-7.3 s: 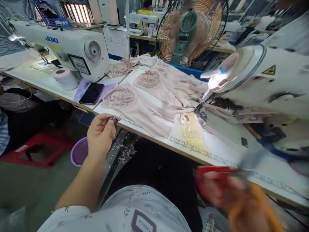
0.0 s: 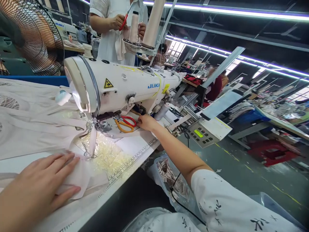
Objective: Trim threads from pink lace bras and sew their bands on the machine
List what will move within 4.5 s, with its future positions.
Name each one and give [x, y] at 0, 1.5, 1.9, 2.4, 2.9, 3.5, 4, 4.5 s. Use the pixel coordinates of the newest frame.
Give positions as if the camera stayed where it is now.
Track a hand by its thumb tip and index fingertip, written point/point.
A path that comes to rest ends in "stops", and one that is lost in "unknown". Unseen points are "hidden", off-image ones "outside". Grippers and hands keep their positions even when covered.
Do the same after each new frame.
pink lace bra: [58, 187] outside outside outside outside outside [67, 192] outside
right hand: [137, 124]/[139, 122] [76, 161]/[81, 164] [88, 162]/[89, 164] [77, 162]/[81, 163] [88, 163]/[91, 166] [92, 161]/[93, 164] [148, 120]/[143, 119] [82, 164]/[85, 165]

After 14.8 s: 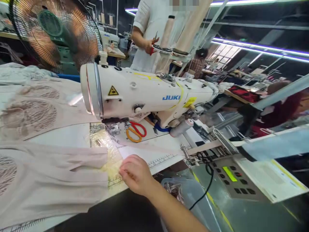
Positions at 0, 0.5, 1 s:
pink elastic band: [116, 147] [116, 147] [113, 155]
right hand: [118, 170]/[120, 176] [114, 170]/[119, 173] [122, 166]/[120, 168]

